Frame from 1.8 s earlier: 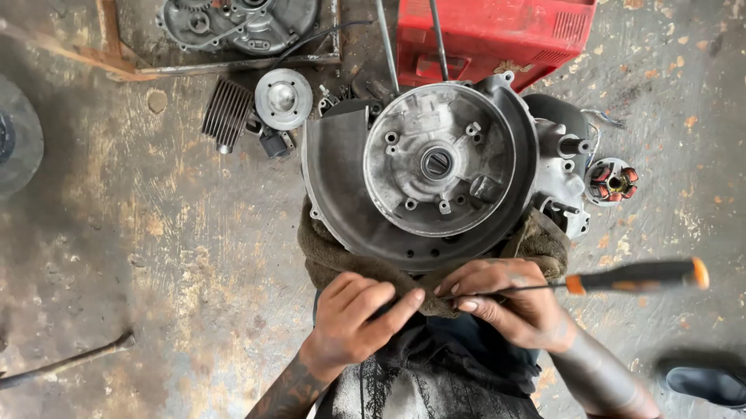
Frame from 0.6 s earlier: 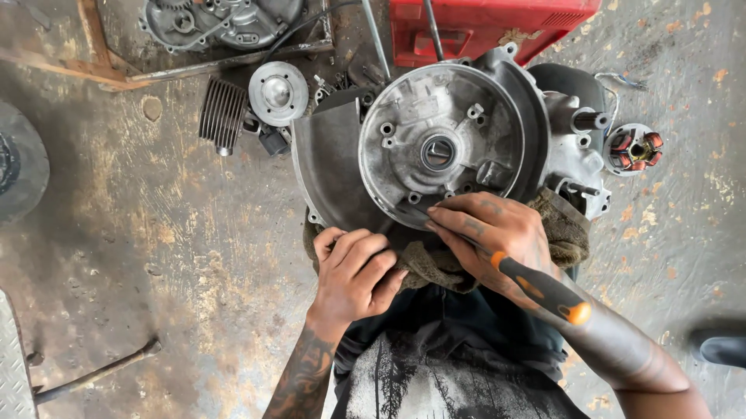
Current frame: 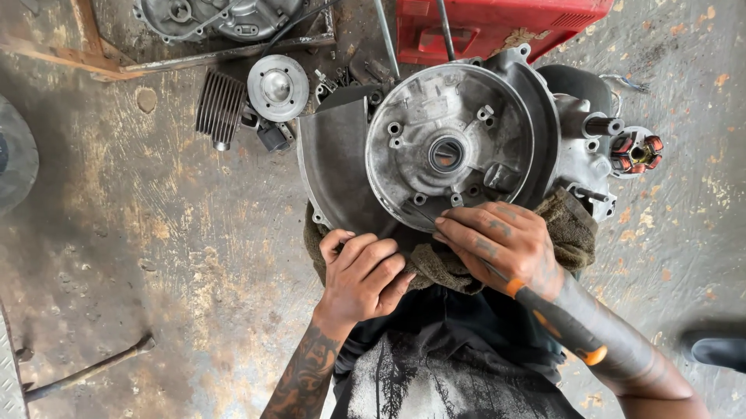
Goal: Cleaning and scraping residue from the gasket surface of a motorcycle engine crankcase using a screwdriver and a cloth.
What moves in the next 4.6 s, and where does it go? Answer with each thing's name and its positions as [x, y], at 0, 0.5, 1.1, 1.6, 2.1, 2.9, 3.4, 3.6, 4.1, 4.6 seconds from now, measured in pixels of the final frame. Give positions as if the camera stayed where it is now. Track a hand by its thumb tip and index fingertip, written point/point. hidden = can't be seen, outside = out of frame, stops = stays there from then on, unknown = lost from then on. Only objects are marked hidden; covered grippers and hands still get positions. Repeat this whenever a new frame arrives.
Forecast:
screwdriver with black and orange handle: [514, 286] [506, 266] [573, 255] [564, 259] [579, 255] [577, 266] [557, 284] [564, 281] [575, 280] [601, 285]
right hand: [446, 228]/[442, 229] [440, 226]/[439, 221] [465, 242]/[456, 233] [463, 234]/[457, 229] [471, 236]/[463, 232] [477, 239]/[467, 239] [469, 245]/[457, 242] [474, 246]/[461, 243] [478, 249]/[469, 249] [491, 248]/[481, 256]

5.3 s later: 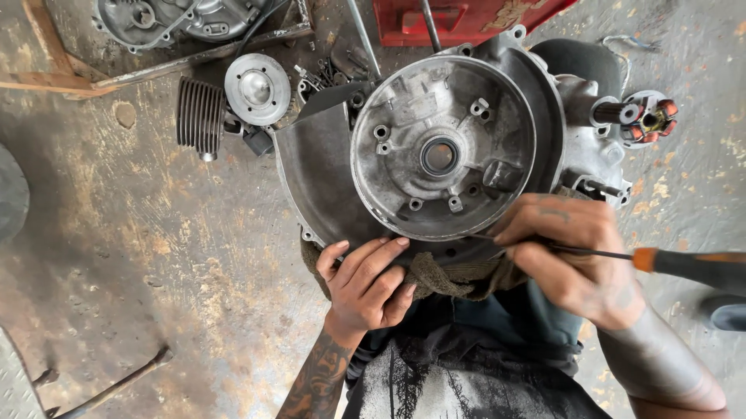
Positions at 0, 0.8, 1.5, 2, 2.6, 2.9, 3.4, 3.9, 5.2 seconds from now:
screwdriver with black and orange handle: [639, 258] [719, 164] [707, 152] [697, 121] [646, 184] [602, 167] [526, 166] [516, 237] [598, 283]
grey crankcase half with two long studs: [435, 159] [414, 170] [412, 169] [412, 168] [409, 167] [408, 170] [397, 176] [403, 174] [397, 213]
left hand: [414, 278]/[404, 275] [416, 274]/[407, 270] [420, 275]/[410, 270] [421, 274]/[411, 269] [420, 274]/[412, 270] [419, 274]/[410, 270] [417, 273]/[408, 269] [418, 272]/[408, 268] [431, 281]/[419, 263]
right hand: [520, 253]/[506, 252] [580, 177]/[559, 188] [580, 159]/[568, 166] [572, 130]/[563, 122] [543, 120]/[532, 101] [500, 110]/[486, 92] [420, 141]/[402, 131] [433, 226]/[404, 215] [484, 297]/[474, 283]

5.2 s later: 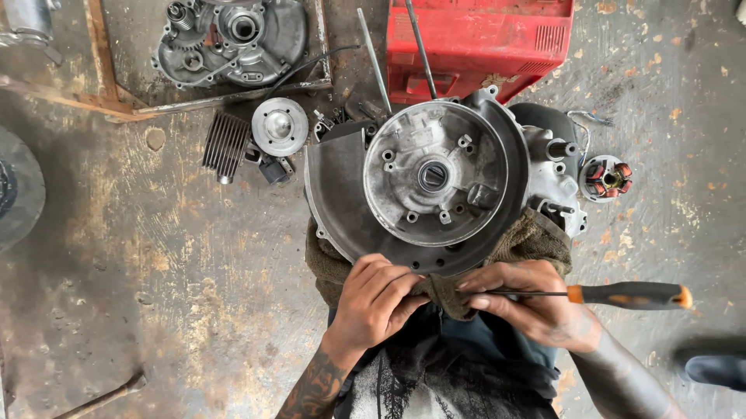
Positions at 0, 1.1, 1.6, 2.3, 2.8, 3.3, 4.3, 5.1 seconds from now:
screwdriver with black and orange handle: [571, 293] [656, 299] [539, 156] [490, 150] [502, 149] [547, 140] [490, 169] [472, 189]
olive-brown cloth: [449, 291] [446, 269] [428, 204] [436, 209] [435, 211] [435, 212] [431, 218] [438, 221]
left hand: [429, 294]/[419, 276] [349, 249]/[344, 246] [395, 192]/[393, 161] [400, 192]/[387, 153] [404, 192]/[395, 162] [396, 194]/[402, 174] [391, 192]/[389, 163] [392, 187]/[392, 158]
right hand: [476, 306]/[468, 293] [547, 241]/[596, 228] [451, 155]/[426, 151] [417, 165]/[410, 153] [428, 163]/[425, 160] [443, 156]/[436, 152] [420, 170]/[415, 161] [409, 171]/[403, 162]

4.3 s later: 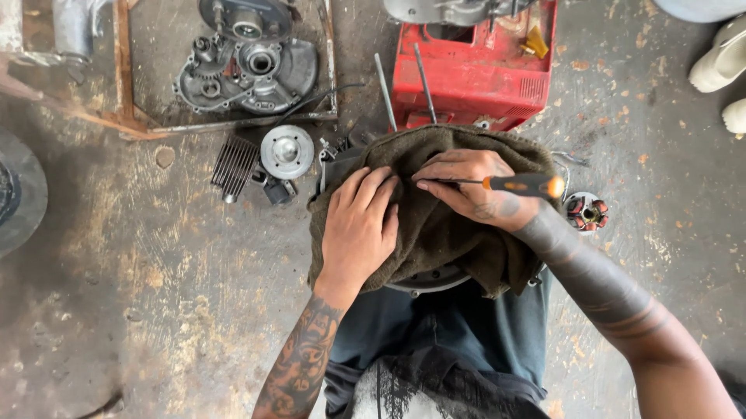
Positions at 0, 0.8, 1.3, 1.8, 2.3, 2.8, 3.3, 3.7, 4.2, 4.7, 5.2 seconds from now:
screwdriver with black and orange handle: [487, 183] [471, 201] [470, 203] [609, 217] [613, 220] [510, 221] [482, 191] [492, 173] [472, 187] [537, 195] [522, 269]
olive-brown cloth: [434, 227] [440, 230] [439, 231] [435, 221] [457, 241] [445, 248] [432, 246] [429, 247] [430, 250] [432, 247] [469, 215]
grey crankcase half with two long studs: [427, 215] [427, 215] [427, 215] [427, 215] [427, 215] [407, 187] [372, 185] [365, 188] [367, 191] [369, 192] [410, 179]
left hand: [397, 204]/[396, 177] [398, 199]/[399, 173] [401, 198]/[403, 178] [395, 224]/[407, 213] [439, 292]/[438, 279] [404, 246]/[408, 226] [400, 248]/[405, 234] [397, 249]/[405, 234] [398, 250]/[405, 234] [397, 249]/[404, 236] [406, 252]/[406, 243]
right hand: [425, 183]/[421, 175] [415, 183]/[409, 176] [418, 186]/[411, 179] [501, 188]/[492, 181] [513, 193]/[503, 181] [442, 196]/[432, 176] [423, 180]/[421, 179] [428, 173]/[423, 174] [416, 177]/[414, 177] [450, 185]/[437, 181] [432, 262]/[426, 257]

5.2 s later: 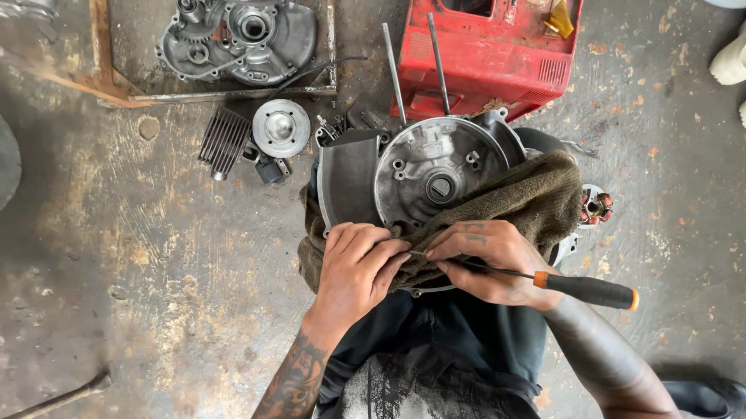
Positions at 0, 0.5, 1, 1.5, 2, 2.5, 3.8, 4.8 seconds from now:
screwdriver with black and orange handle: [536, 278] [648, 267] [585, 189] [525, 154] [541, 169] [517, 164] [450, 168] [464, 169]
olive-brown cloth: [478, 215] [458, 235] [459, 239] [452, 241] [451, 240] [455, 241] [437, 250] [438, 249]
grey crankcase half with two long studs: [432, 190] [435, 190] [432, 193] [430, 195] [429, 194] [431, 195] [419, 200] [420, 199]
left hand: [409, 253]/[408, 243] [408, 255]/[403, 233] stops
right hand: [438, 267]/[432, 261] [528, 243]/[520, 237] [507, 172]/[506, 164] [479, 158]/[478, 155] [477, 169]/[479, 161] [476, 168]/[479, 160] [408, 181]/[411, 174] [408, 178]/[413, 174]

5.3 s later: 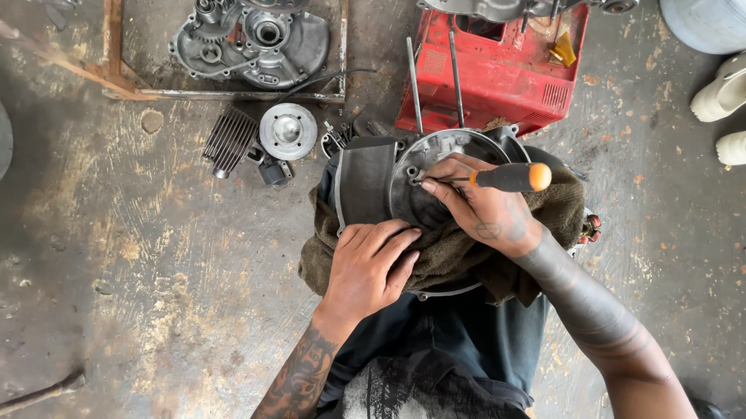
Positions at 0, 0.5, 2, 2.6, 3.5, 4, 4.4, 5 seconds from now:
screwdriver with black and orange handle: [474, 178] [579, 120] [533, 224] [637, 207] [641, 214] [632, 202] [640, 276] [639, 277]
olive-brown cloth: [449, 254] [453, 251] [453, 257] [474, 232] [478, 232] [475, 237] [496, 253] [497, 252]
grey crankcase half with two long studs: [432, 200] [436, 198] [444, 197] [448, 193] [452, 195] [448, 200] [459, 226] [461, 227]
left hand: [418, 251]/[421, 231] [414, 248]/[415, 224] [412, 250]/[418, 246] [414, 253]/[420, 245] [408, 268]/[421, 260] [374, 263]/[346, 235] [368, 276]/[336, 243] [370, 276]/[342, 247]
right hand: [426, 181]/[426, 177] [497, 165]/[480, 172] [452, 244]/[443, 241] [525, 214]/[524, 203] [532, 211]/[534, 195] [606, 211]/[595, 200] [647, 280]/[648, 289] [649, 280]/[646, 291]

